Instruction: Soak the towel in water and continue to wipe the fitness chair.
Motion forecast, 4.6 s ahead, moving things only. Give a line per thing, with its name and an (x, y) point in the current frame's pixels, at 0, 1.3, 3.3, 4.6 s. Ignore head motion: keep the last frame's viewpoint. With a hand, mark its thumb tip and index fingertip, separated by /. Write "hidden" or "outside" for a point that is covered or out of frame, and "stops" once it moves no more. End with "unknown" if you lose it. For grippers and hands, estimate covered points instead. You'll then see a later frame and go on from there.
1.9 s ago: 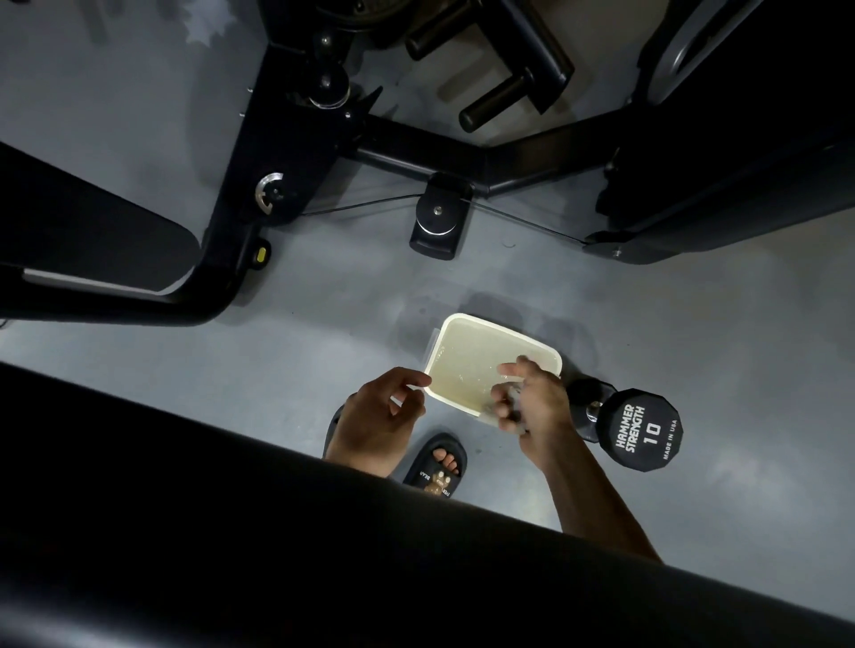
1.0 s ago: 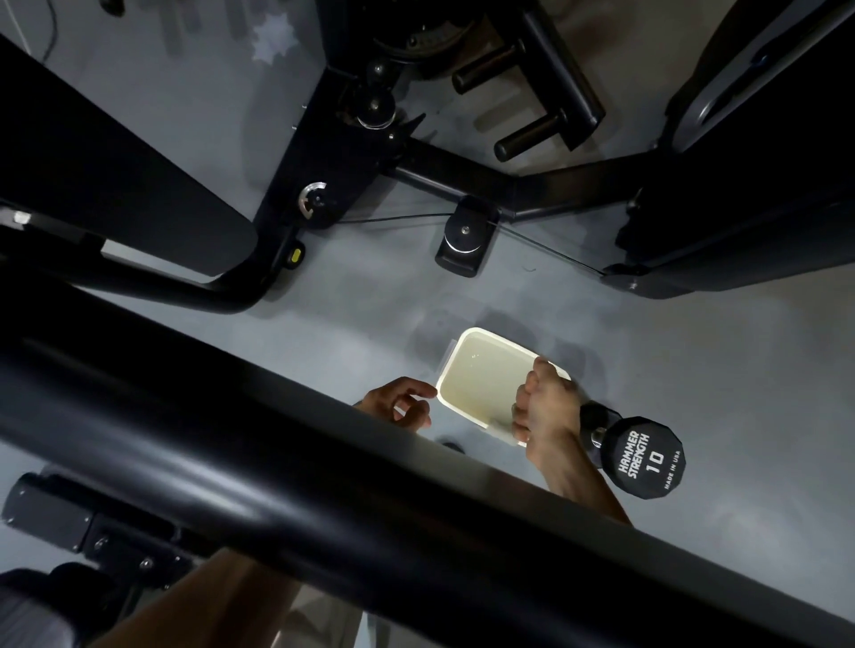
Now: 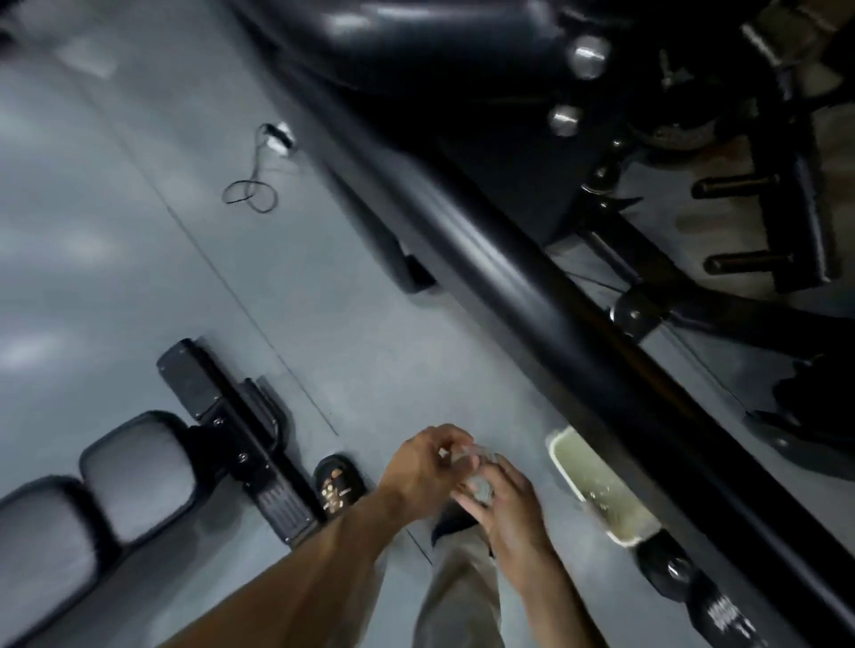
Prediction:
small light grey towel: (477, 478) outside outside outside
left hand: (472, 459)/(473, 449) outside outside outside
right hand: (471, 470)/(467, 460) outside unknown

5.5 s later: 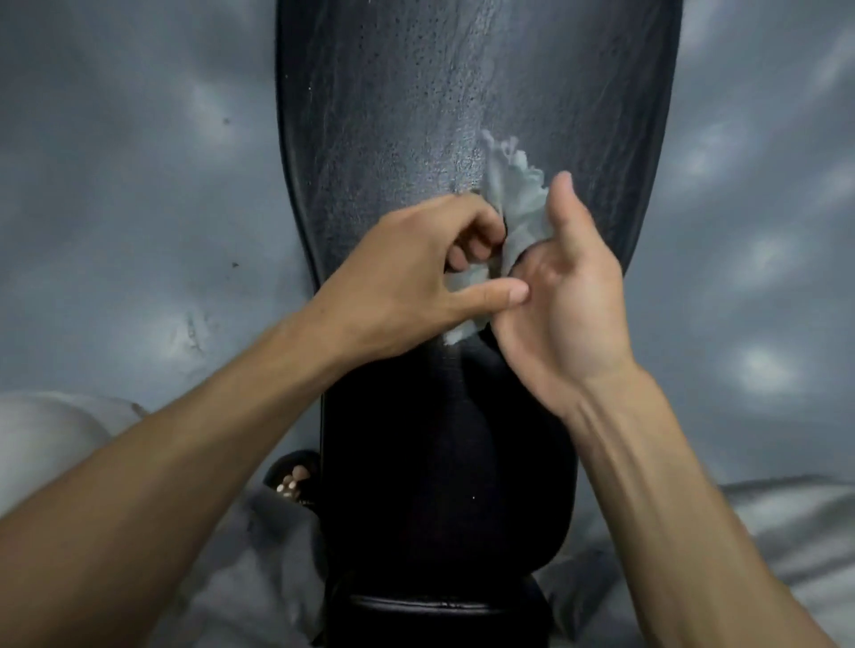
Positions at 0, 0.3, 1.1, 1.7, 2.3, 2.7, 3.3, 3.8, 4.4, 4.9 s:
small light grey towel: (512, 214) (513, 222) (521, 338) (537, 384) (547, 376) (562, 392) (641, 458) (430, 475) (553, 378) (558, 356)
left hand: (524, 288)/(498, 248) (518, 278)/(495, 253) (493, 270)/(504, 292) (530, 322)/(537, 298) (561, 323)/(547, 369) (562, 353)/(535, 341) (540, 370)/(531, 374) (464, 266)/(458, 277) (441, 249)/(437, 262) (483, 305)/(481, 302)
right hand: (548, 187)/(468, 203) (563, 182)/(464, 194) (580, 339)/(587, 291) (602, 376)/(612, 349) (621, 371)/(623, 396) (591, 386)/(613, 390) (644, 444)/(644, 450) (420, 501)/(423, 495) (548, 379)/(554, 381) (534, 376)/(539, 373)

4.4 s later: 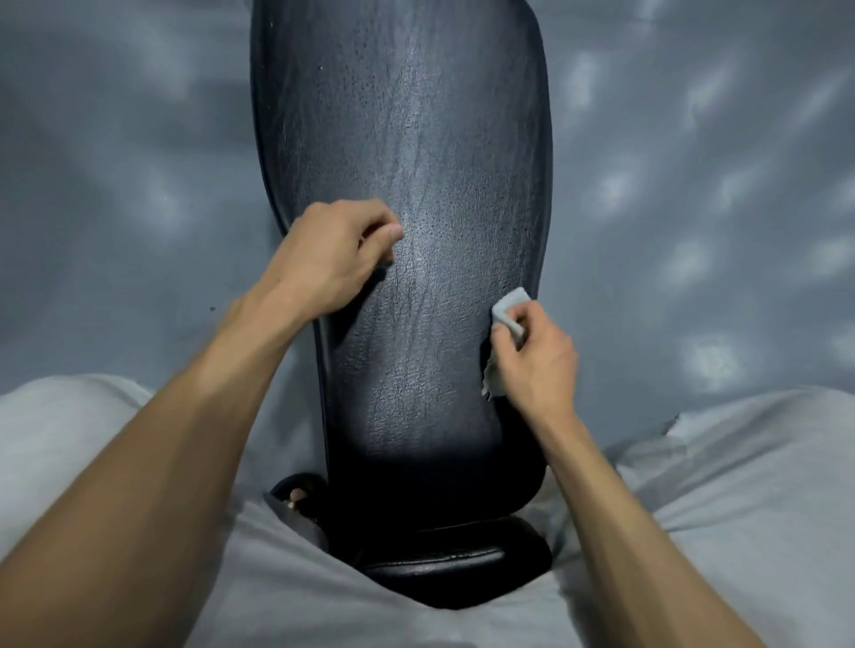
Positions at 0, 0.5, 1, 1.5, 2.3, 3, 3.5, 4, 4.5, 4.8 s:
small light grey towel: (505, 327) (505, 307) (506, 287) (526, 230) (577, 193) (540, 202) (513, 231) (511, 182) (497, 184) (469, 176)
left hand: (400, 226)/(399, 239) (439, 269)/(438, 270) (460, 284)/(443, 281) (453, 295)/(449, 282) (453, 295)/(456, 288) (456, 319)/(458, 298) (434, 346)/(448, 304) (420, 364)/(433, 317) (409, 365)/(420, 312) (415, 345)/(429, 289)
right hand: (501, 329)/(506, 329) (489, 325)/(493, 324) (488, 306)/(490, 310) (511, 246)/(514, 259) (589, 167)/(591, 176) (516, 230)/(525, 189) (488, 273)/(493, 219) (484, 214)/(491, 167) (461, 211)/(471, 164) (450, 212)/(441, 166)

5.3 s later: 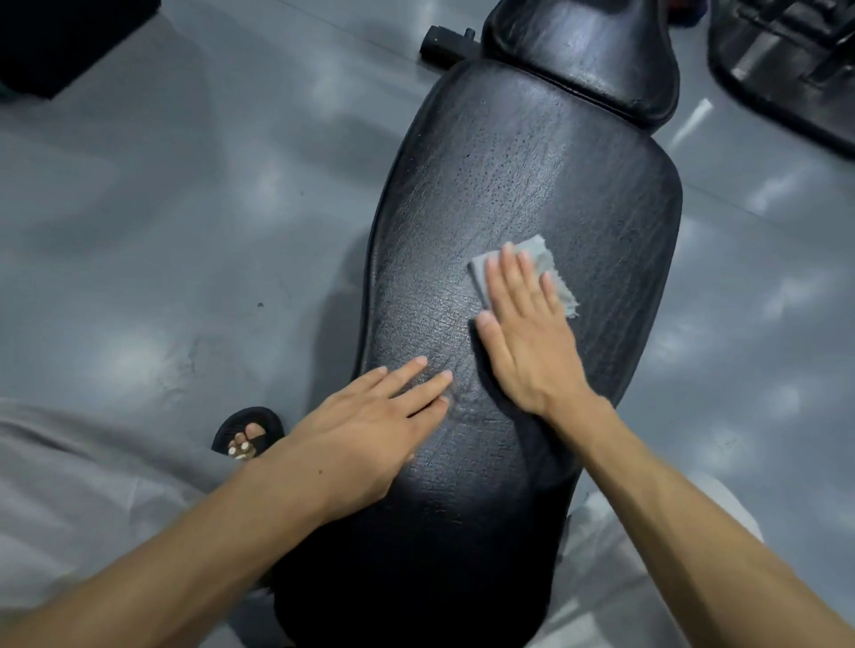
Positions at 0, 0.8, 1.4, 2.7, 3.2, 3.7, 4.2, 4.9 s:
small light grey towel: (522, 278) (427, 252) (379, 257) (409, 145) (408, 158) (424, 116) (452, 70) (490, 45)
left hand: (421, 435)/(460, 381) (408, 434)/(455, 379) (403, 416)/(454, 384) (355, 329)/(384, 287) (359, 273)/(386, 227) (371, 235)/(399, 187) (383, 211)/(405, 168) (327, 147)/(354, 133)
right hand: (484, 312)/(493, 260) (419, 305)/(398, 255) (389, 299)/(349, 273) (397, 183)/(377, 157) (403, 206)/(374, 169) (423, 160)/(394, 122) (438, 98)/(422, 74) (425, 69)/(445, 104)

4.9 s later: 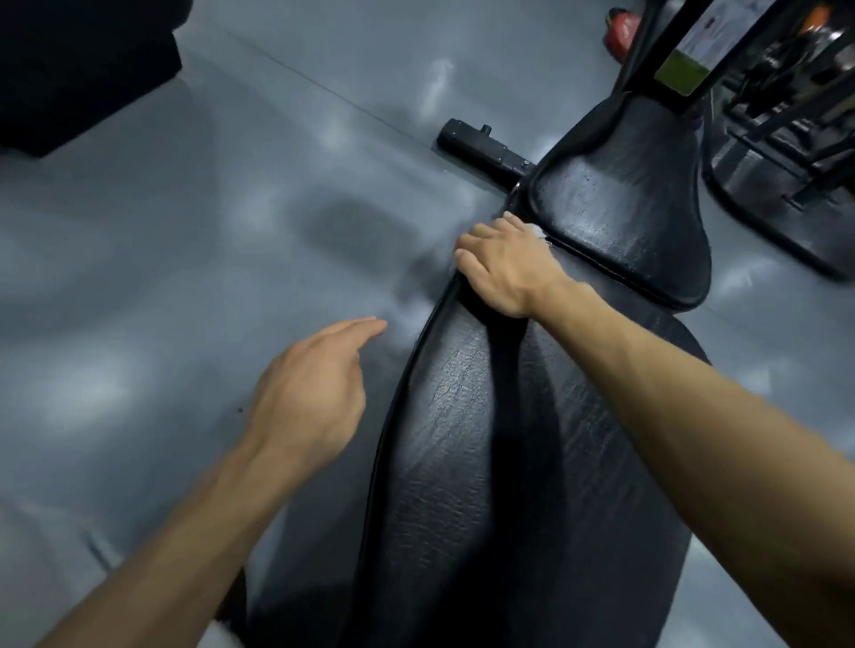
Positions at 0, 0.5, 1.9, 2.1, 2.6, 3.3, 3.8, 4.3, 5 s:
small light grey towel: (532, 233) (449, 288) (515, 535) (540, 605) (658, 605) (670, 546) (680, 496) (706, 433) (703, 355)
left hand: (345, 352)/(377, 321) (296, 368)/(340, 324) (416, 489)/(453, 453) (447, 506)/(476, 471) (533, 584)/(546, 533) (526, 575)/(553, 525) (532, 562)/(560, 521) (557, 529)/(584, 496) (555, 531)/(585, 500)
right hand: (461, 250)/(474, 270) (411, 338)/(430, 343) (460, 584)/(485, 510) outside/(515, 573) (602, 616)/(647, 564) (617, 553)/(659, 507) (628, 501)/(666, 457) (663, 437)/(693, 399) (661, 353)/(692, 331)

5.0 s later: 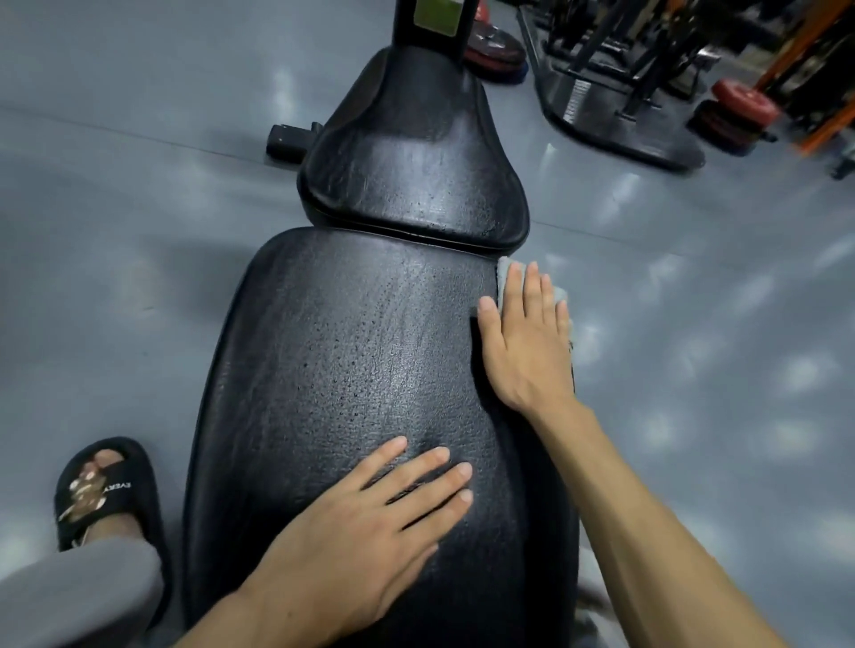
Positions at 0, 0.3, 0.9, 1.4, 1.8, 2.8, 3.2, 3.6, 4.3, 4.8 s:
small light grey towel: (529, 290) (522, 284) (480, 293) (445, 260) (330, 252) (327, 277) (312, 334) (319, 361) (405, 413) (450, 469)
left hand: (429, 541)/(456, 490) (429, 542)/(457, 491) (416, 551)/(439, 497) (404, 552)/(430, 508) (392, 561)/(424, 509) (396, 558)/(427, 510) (403, 591)/(434, 541) (404, 608)/(440, 555) outside/(441, 617) (395, 565)/(402, 551)
right hand: (486, 303)/(516, 268) (492, 286)/(517, 257) (448, 316)/(458, 268) (417, 268)/(421, 232) (274, 271)/(300, 222) (323, 315)/(304, 268) (321, 381)/(286, 329) (334, 407)/(290, 359) (420, 461)/(379, 406) (464, 489)/(423, 453)

